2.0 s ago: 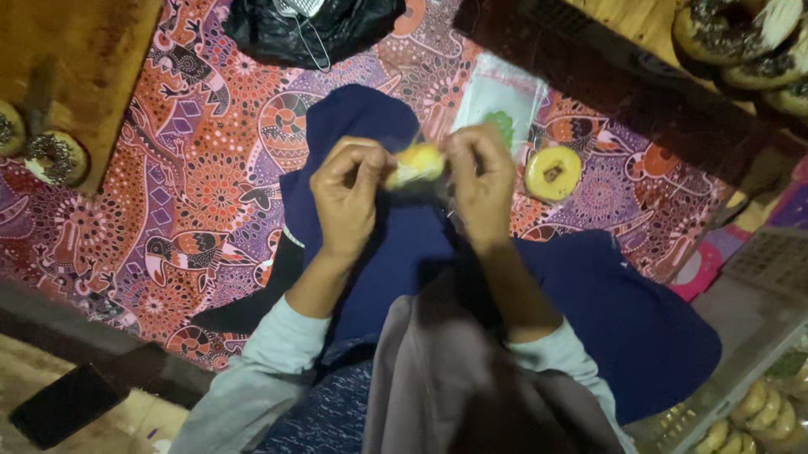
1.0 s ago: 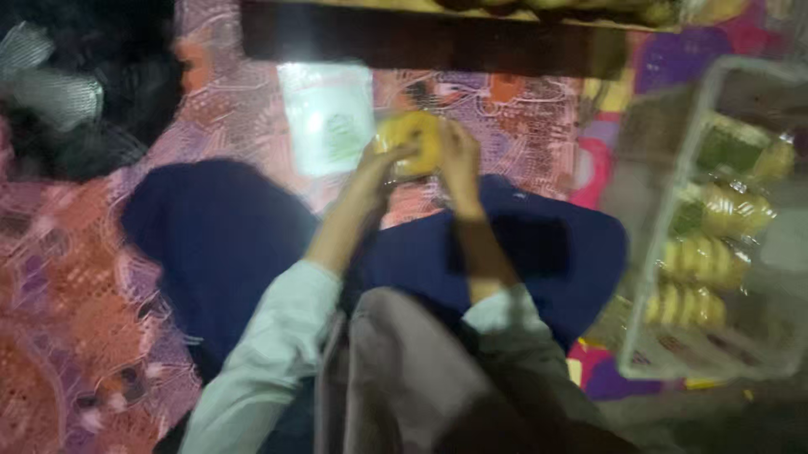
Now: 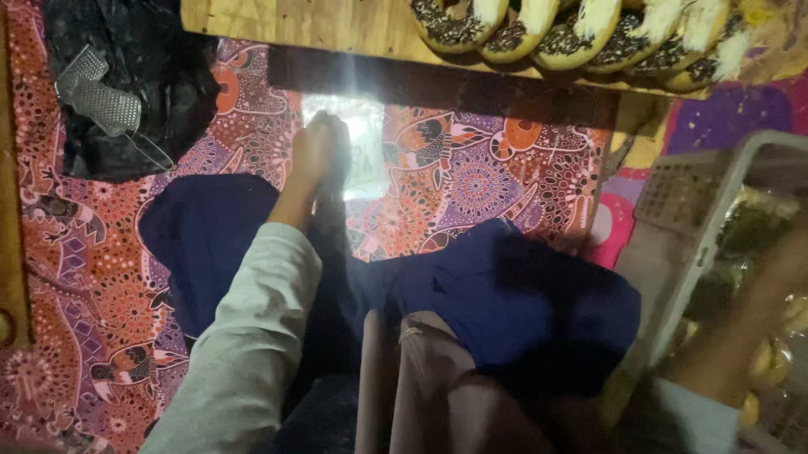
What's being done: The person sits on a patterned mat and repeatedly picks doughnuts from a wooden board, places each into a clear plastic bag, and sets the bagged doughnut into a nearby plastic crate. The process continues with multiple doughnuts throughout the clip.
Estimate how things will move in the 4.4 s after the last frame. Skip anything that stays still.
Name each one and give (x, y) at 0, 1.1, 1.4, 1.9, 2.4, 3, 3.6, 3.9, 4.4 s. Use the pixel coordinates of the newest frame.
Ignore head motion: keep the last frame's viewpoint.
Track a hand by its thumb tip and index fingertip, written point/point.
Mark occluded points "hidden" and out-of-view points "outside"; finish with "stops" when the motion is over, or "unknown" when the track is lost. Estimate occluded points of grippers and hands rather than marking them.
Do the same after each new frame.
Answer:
chocolate and cheese doughnut: (454, 20) (454, 20) outside (392, 75) (341, 112) (186, 303) (182, 245) (217, 273) (187, 285)
clear plastic bag with green logo: (343, 145) (361, 112) (319, 46) (342, 72) (285, 138) (116, 326) (118, 277) (168, 295) (152, 303)
left hand: (340, 132)/(336, 129) (373, 124)/(329, 59) (302, 18)/outside (279, 27)/outside (377, 235)/(293, 154) (154, 263)/(163, 250) (177, 252)/(145, 207) (194, 245)/(201, 238) (122, 261)/(153, 241)

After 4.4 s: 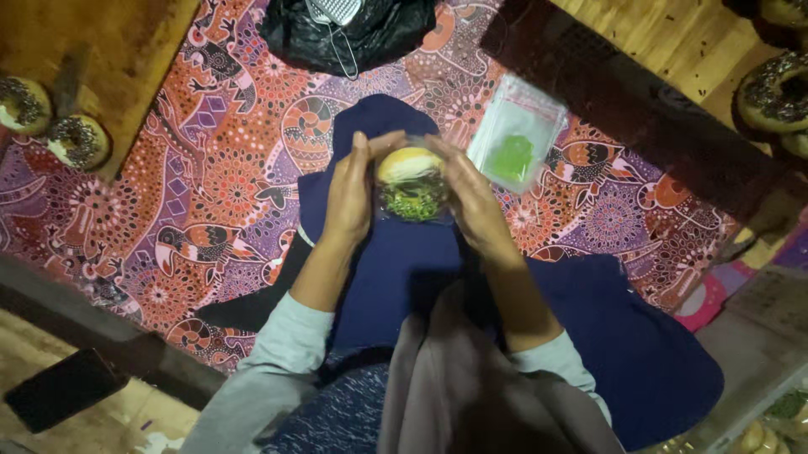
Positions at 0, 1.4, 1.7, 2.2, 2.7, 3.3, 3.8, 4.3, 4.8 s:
chocolate and cheese doughnut: (412, 184) (462, 163) (575, 173) (574, 187) stops
clear plastic bag with green logo: (412, 184) (461, 163) (575, 173) (574, 187) stops
chocolate and cheese doughnut: (776, 92) (776, 92) (776, 92) (776, 92) (776, 92) (743, 160) (699, 71) (493, 123) (400, 222)
clear plastic bag with green logo: hidden hidden (524, 130) (556, 124) (685, 92) (642, 54) (733, 52) (504, 133) (402, 221)
left hand: (369, 136)/(393, 130) (452, 158)/(444, 167) (512, 124)/(521, 99) (559, 86)/(569, 34) (694, 82)/(695, 42) (611, 18)/(656, 14) (711, 149)/(677, 83) (508, 190)/(514, 152) (383, 187)/(391, 175)
right hand: (443, 167)/(430, 139) (479, 167)/(489, 148) (594, 159)/(609, 151) (601, 113)/(606, 98) (662, 145)/(702, 96) (740, 180)/outside (680, 103)/(807, 53) (516, 169)/(543, 110) (401, 214)/(400, 193)

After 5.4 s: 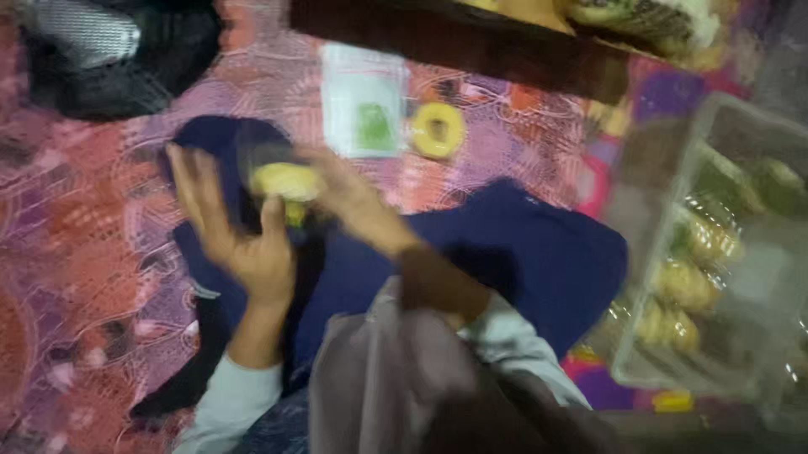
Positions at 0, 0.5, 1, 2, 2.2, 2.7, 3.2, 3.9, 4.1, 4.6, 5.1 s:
chocolate and cheese doughnut: (287, 188) (251, 175) (295, 170) (431, 138) stops
clear plastic bag with green logo: (287, 185) (249, 175) (295, 169) (430, 139) stops
chocolate and cheese doughnut: hidden hidden hidden hidden hidden hidden hidden outside outside (255, 172) (271, 202)
clear plastic bag with green logo: hidden hidden hidden (373, 101) (373, 106) outside outside outside outside (253, 165) (268, 197)
left hand: (260, 201)/(236, 174) (209, 198)/(221, 210) (283, 190)/(265, 170) (376, 96)/(374, 80) (360, 56)/(340, 12) (318, 18)/outside outside outside (347, 37)/(328, 13) (210, 154)/(218, 145) (222, 185)/(227, 170)
right hand: (311, 202)/(300, 166) (282, 155)/(297, 166) (344, 167)/(355, 178) (397, 81)/(412, 63) (391, 69)/(391, 54) (342, 41)/outside unknown

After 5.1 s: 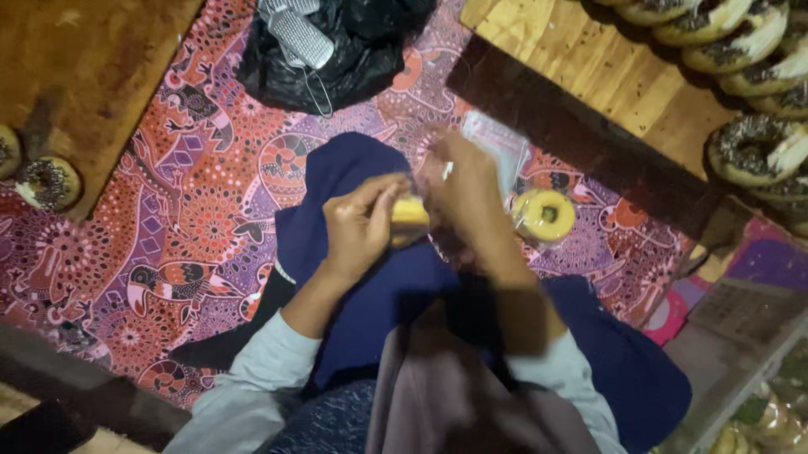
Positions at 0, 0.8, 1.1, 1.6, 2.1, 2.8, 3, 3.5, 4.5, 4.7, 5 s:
chocolate and cheese doughnut: (545, 216) (545, 216) (545, 216) (631, 275) (748, 356) hidden hidden hidden hidden hidden hidden
clear plastic bag with green logo: (543, 216) (543, 216) (543, 216) (629, 274) (747, 355) hidden hidden hidden hidden hidden hidden
chocolate and cheese doughnut: (407, 217) (399, 204) (462, 222) (553, 217) (700, 317) outside outside (807, 431) outside outside outside
clear plastic bag with green logo: (407, 212) (399, 204) (462, 222) (549, 217) (700, 317) outside outside (807, 431) outside outside outside
clear plastic bag with green logo: hidden hidden hidden hidden hidden (530, 178) (498, 162) (490, 162) (538, 200) (647, 266) (681, 231)
left hand: (387, 190)/(395, 179) (373, 195)/(366, 212) (440, 220)/(439, 226) (574, 220)/(560, 204) (708, 405)/(758, 421) (552, 188)/(553, 167) (502, 167)/(502, 152) (493, 157)/(490, 158) (551, 198)/(561, 189) (625, 260)/(645, 256) (679, 229)/(709, 164)
right hand: (438, 163)/(445, 128) (442, 197)/(446, 211) (485, 218)/(497, 204) (602, 219)/(601, 207) (762, 382)/(737, 346) outside outside outside outside (749, 321)/(788, 297) (700, 249)/(705, 232)

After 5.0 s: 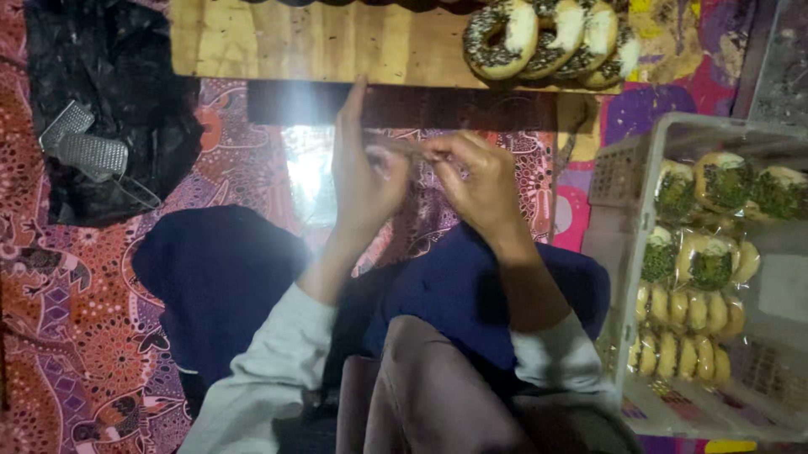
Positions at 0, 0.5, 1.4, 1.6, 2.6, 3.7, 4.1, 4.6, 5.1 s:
chocolate and cheese doughnut: (500, 39) (500, 39) (381, 85) (360, 62) (174, 313) (184, 274) (257, 231) hidden hidden
clear plastic bag with green logo: (407, 149) (425, 115) (368, 68) (351, 54) (170, 311) (188, 273) (258, 231) hidden hidden
clear plastic bag with green logo: hidden hidden hidden hidden hidden hidden hidden (322, 169) (265, 130)
left hand: (399, 149)/(364, 83) (408, 113)/(390, 79) (320, 61)/(363, 25) (387, 135)/(340, 93) (157, 289)/(160, 277) (182, 285)/(177, 295) (230, 240)/(224, 252) (325, 171)/(327, 161) (279, 134)/(258, 117)
right hand: (445, 152)/(435, 135) (417, 152)/(414, 94) (373, 127)/(412, 67) (344, 112)/(384, 40) (133, 285)/(117, 273) (218, 253)/(230, 260) (266, 213)/(267, 199) (347, 143)/(359, 121) (286, 138)/(274, 105)

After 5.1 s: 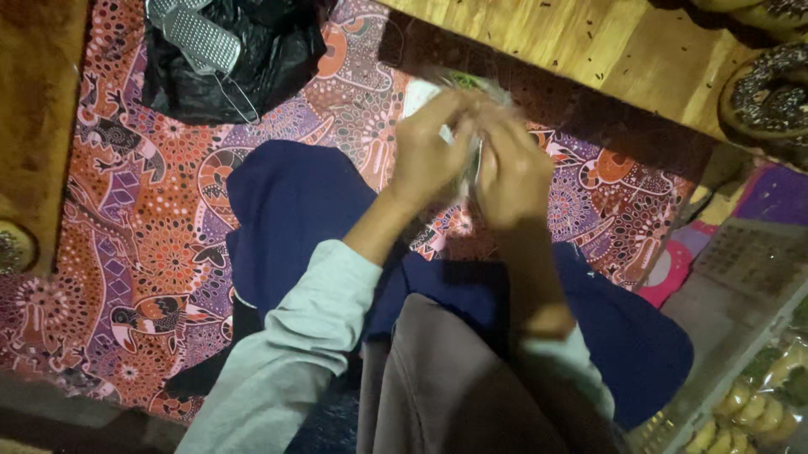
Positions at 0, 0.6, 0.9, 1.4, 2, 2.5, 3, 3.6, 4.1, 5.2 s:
chocolate and cheese doughnut: hidden outside (444, 17) (417, 37) (317, 197) (302, 273) (317, 263) (353, 222) (530, 185) hidden
clear plastic bag with green logo: (465, 107) outside outside (407, 23) (317, 197) (301, 270) (317, 261) (353, 225) (527, 185) hidden
left hand: (473, 115)/(471, 92) outside outside (441, 105)/(392, 57) (286, 215)/(295, 207) (285, 244)/(290, 228) (249, 225)/(269, 208) (323, 245)/(324, 255) (535, 180)/(510, 163) (437, 155)/(438, 136)
right hand: (484, 125)/(492, 82) outside (409, 51)/outside (416, 92)/(462, 9) (335, 209)/(337, 173) (297, 233)/(281, 211) (346, 232)/(327, 220) (393, 219)/(402, 220) (551, 170)/(552, 181) outside

